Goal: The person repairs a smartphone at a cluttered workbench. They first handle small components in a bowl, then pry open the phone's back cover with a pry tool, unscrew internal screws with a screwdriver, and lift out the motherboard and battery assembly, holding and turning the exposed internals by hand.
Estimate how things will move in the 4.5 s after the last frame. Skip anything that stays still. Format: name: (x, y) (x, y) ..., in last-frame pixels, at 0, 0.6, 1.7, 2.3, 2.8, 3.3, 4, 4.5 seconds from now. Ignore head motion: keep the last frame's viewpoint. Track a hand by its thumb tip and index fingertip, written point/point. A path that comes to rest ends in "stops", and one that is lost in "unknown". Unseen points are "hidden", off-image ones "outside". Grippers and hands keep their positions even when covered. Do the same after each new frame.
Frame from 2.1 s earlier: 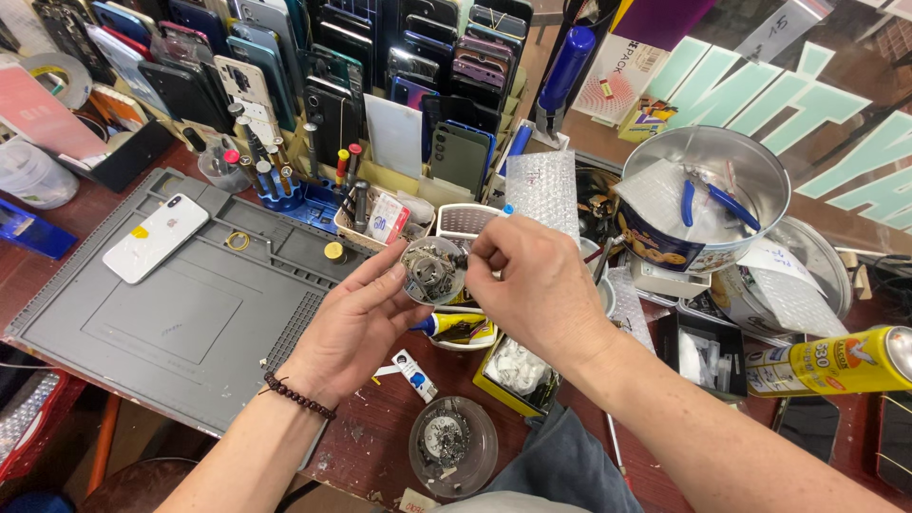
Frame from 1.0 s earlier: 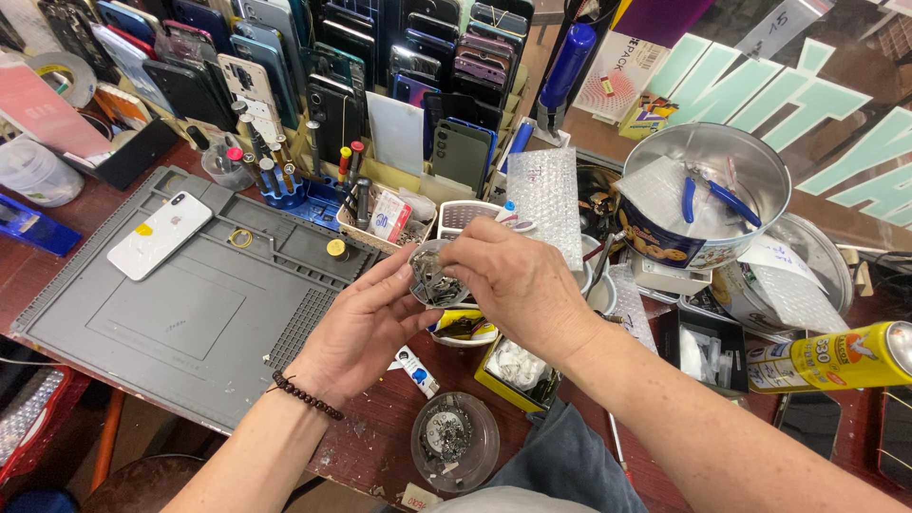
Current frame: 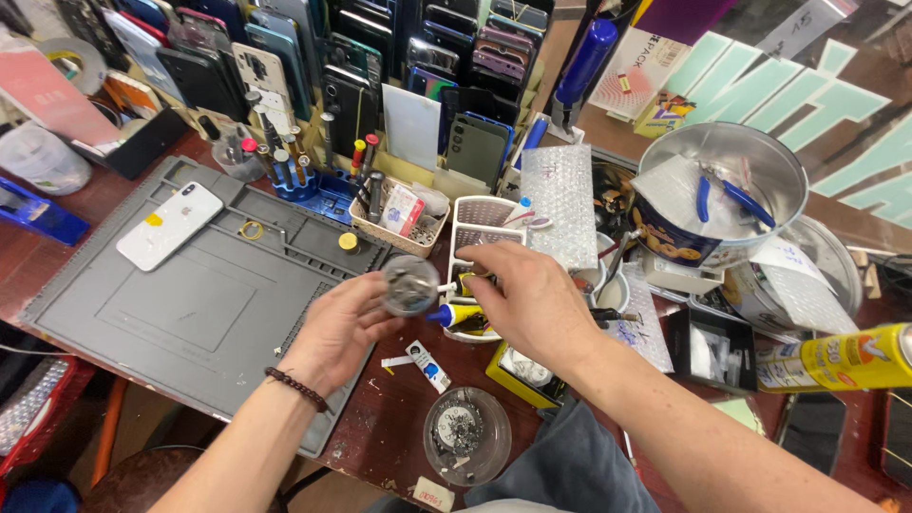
small clear round container of metal parts: (409, 285) (352, 291) (349, 307) stops
white iPhone with yellow sticker: (170, 225) (170, 225) (170, 225) (134, 266) (144, 268) stops
left hand: (378, 280)/(387, 277) (337, 296)/(327, 296) (248, 268)/(227, 255) (179, 274)/(138, 231) (290, 249)/(292, 247) (336, 276)/(337, 276) (387, 228)/(403, 207) (376, 220)/(403, 205)
right hand: (470, 284)/(462, 254) (485, 334)/(476, 312) (397, 318)/(396, 303) (355, 252)/(354, 245) (401, 254)/(404, 250) (437, 299)/(442, 292) (478, 346)/(480, 335) (493, 341)/(492, 331)

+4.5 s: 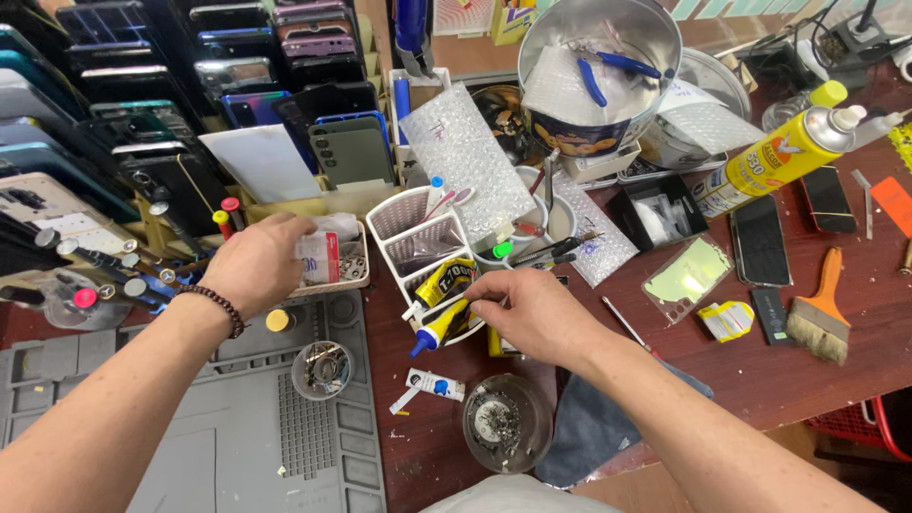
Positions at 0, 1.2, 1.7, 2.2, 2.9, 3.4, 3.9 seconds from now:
small bubble wrap pouch with blue writing: (593, 234) (593, 234) (593, 234) (593, 234) (593, 234) (574, 212) (551, 208)
small black box with plastic bags: (660, 215) (660, 215) (660, 215) (671, 208) (633, 217) (671, 208) (681, 206)
left hand: (291, 261)/(308, 229) (296, 297)/(298, 288) (363, 237)/(366, 213) (652, 296)/(637, 263) (523, 298)/(521, 262) (628, 254)/(608, 235) (563, 263)/(552, 239)
right hand: (477, 308)/(469, 298) (466, 303)/(462, 298) (544, 332)/(538, 323) (658, 254)/(648, 249) (627, 261)/(618, 246) (662, 249)/(650, 238) (653, 247)/(632, 227)

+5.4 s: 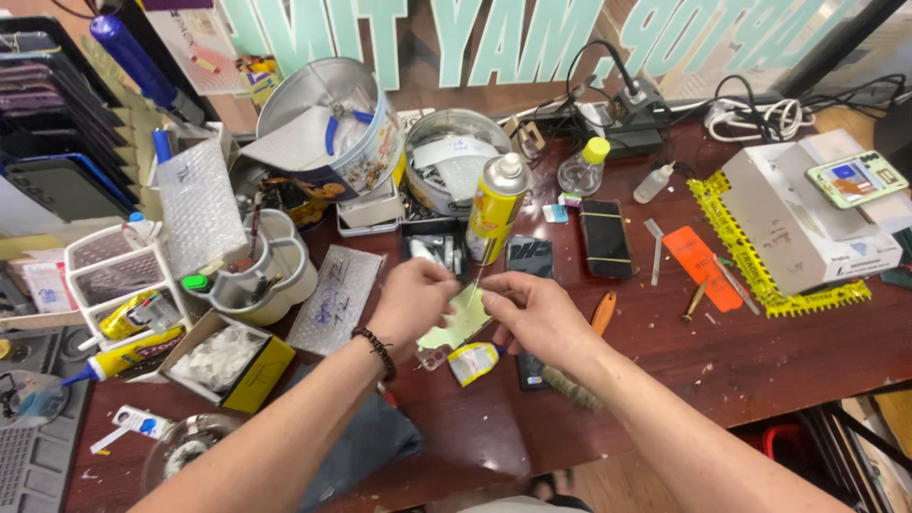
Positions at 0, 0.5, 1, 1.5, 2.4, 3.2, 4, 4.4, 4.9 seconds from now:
light green smartphone with exposed back: (856, 178) (856, 178) (856, 178) (856, 178) (861, 175) outside outside outside (886, 164)
SIM card tray: hidden hidden hidden hidden hidden hidden hidden (874, 165) (833, 178)
left hand: (454, 288)/(451, 288) (680, 256)/(673, 261) (838, 197)/(831, 189) (877, 179)/(871, 161) (861, 201)/(826, 149) outside/(901, 165) outside/(862, 124) outside/(890, 128) (870, 182)/(814, 163)
right hand: (486, 301)/(479, 292) (691, 256)/(683, 259) (872, 210)/(847, 194) (896, 174)/(876, 165) outside outside outside (909, 148)/(900, 155) (872, 178)/(871, 186)

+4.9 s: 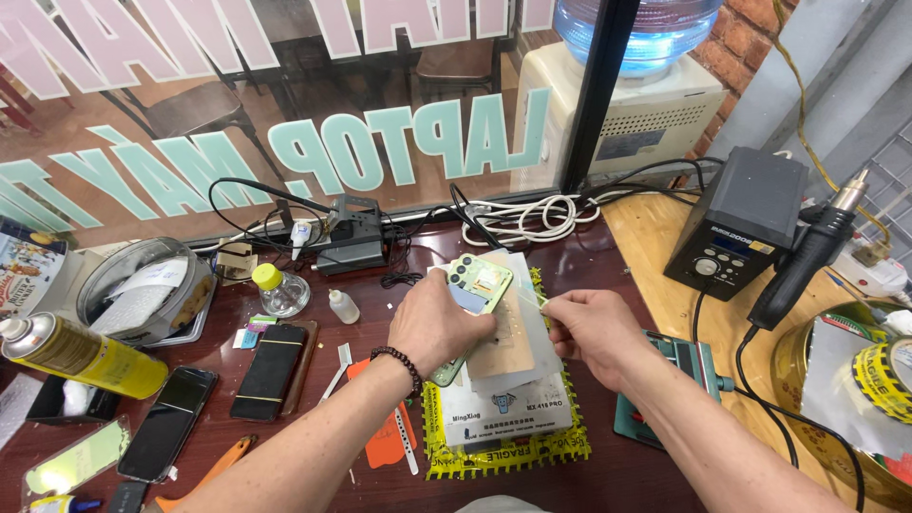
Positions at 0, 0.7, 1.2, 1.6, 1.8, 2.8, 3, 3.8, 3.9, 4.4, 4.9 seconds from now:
light green smartphone with exposed back: (463, 311) (474, 320) (474, 320) (474, 320) (474, 320) (502, 323) (495, 320) (475, 301) stops
flat metal pry tool: (333, 380) (333, 380) (333, 380) (340, 369) (344, 372) (572, 265) (569, 265) (588, 262) (583, 261) (571, 251) (573, 253)
SIM card tray: (530, 301) (475, 284) (367, 345) (360, 339) (360, 339) (360, 339) (360, 339) hidden hidden hidden hidden
left hand: (488, 324)/(448, 296) (477, 294)/(479, 295) (330, 361)/(335, 361) (328, 381)/(327, 375) (333, 397)/(333, 392) (513, 371)/(484, 320) (497, 350)/(478, 313) (457, 267)/(445, 281) (456, 267)/(444, 277) (460, 260)/(446, 272) (462, 260)/(448, 274)
right hand: (546, 307)/(546, 317) (489, 298)/(488, 305) (360, 335)/(360, 340) (359, 323)/(364, 317) (369, 301)/(372, 300) (564, 288)/(566, 289) (554, 290)/(553, 297) (561, 266)/(544, 265) (550, 272)/(540, 263) (541, 267)/(540, 266) (543, 268)/(541, 266)

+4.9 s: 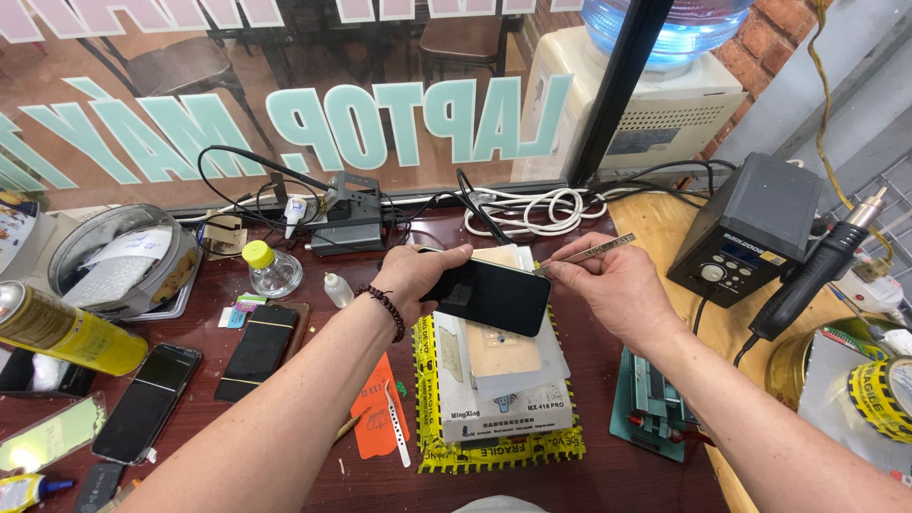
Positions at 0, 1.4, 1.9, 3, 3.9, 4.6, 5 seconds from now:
light green smartphone with exposed back: (484, 295) (486, 297) (483, 297) (493, 289) (499, 285) (511, 262) (500, 267)
flat metal pry tool: (589, 252) (585, 275) (568, 283) (585, 215) (532, 216) (575, 178) (564, 194)
left hand: (469, 251)/(452, 264) (469, 253)/(462, 259) (467, 254)/(460, 261) (478, 262)/(454, 266) (475, 271)/(464, 265) (489, 224)/(493, 225) (480, 221)/(485, 226)
right hand: (555, 266)/(552, 263) (548, 281)/(555, 279) (539, 284)/(549, 281) (546, 236)/(548, 234) (486, 241)/(495, 235) (523, 186)/(529, 184) (512, 195)/(516, 195)

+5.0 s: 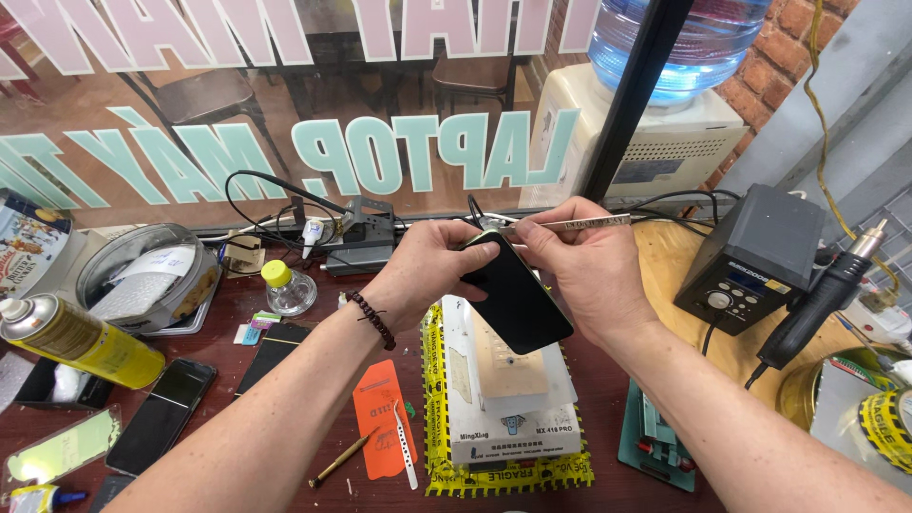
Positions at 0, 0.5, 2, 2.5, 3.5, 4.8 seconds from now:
light green smartphone with exposed back: (513, 292) (504, 292) (511, 295) (512, 324) (499, 317) (510, 312)
flat metal pry tool: (576, 224) (542, 269) (641, 267) (609, 291) (523, 324) (583, 281)
left hand: (495, 248)/(499, 252) (506, 251)/(502, 254) (549, 321)/(529, 296) (531, 326)/(509, 296) (515, 315)/(492, 294) (503, 312)/(495, 294)
right hand: (526, 224)/(530, 224) (506, 244)/(512, 237) (579, 275)/(583, 277) (564, 304)/(567, 307) (511, 314)/(514, 310) (554, 292)/(554, 289)

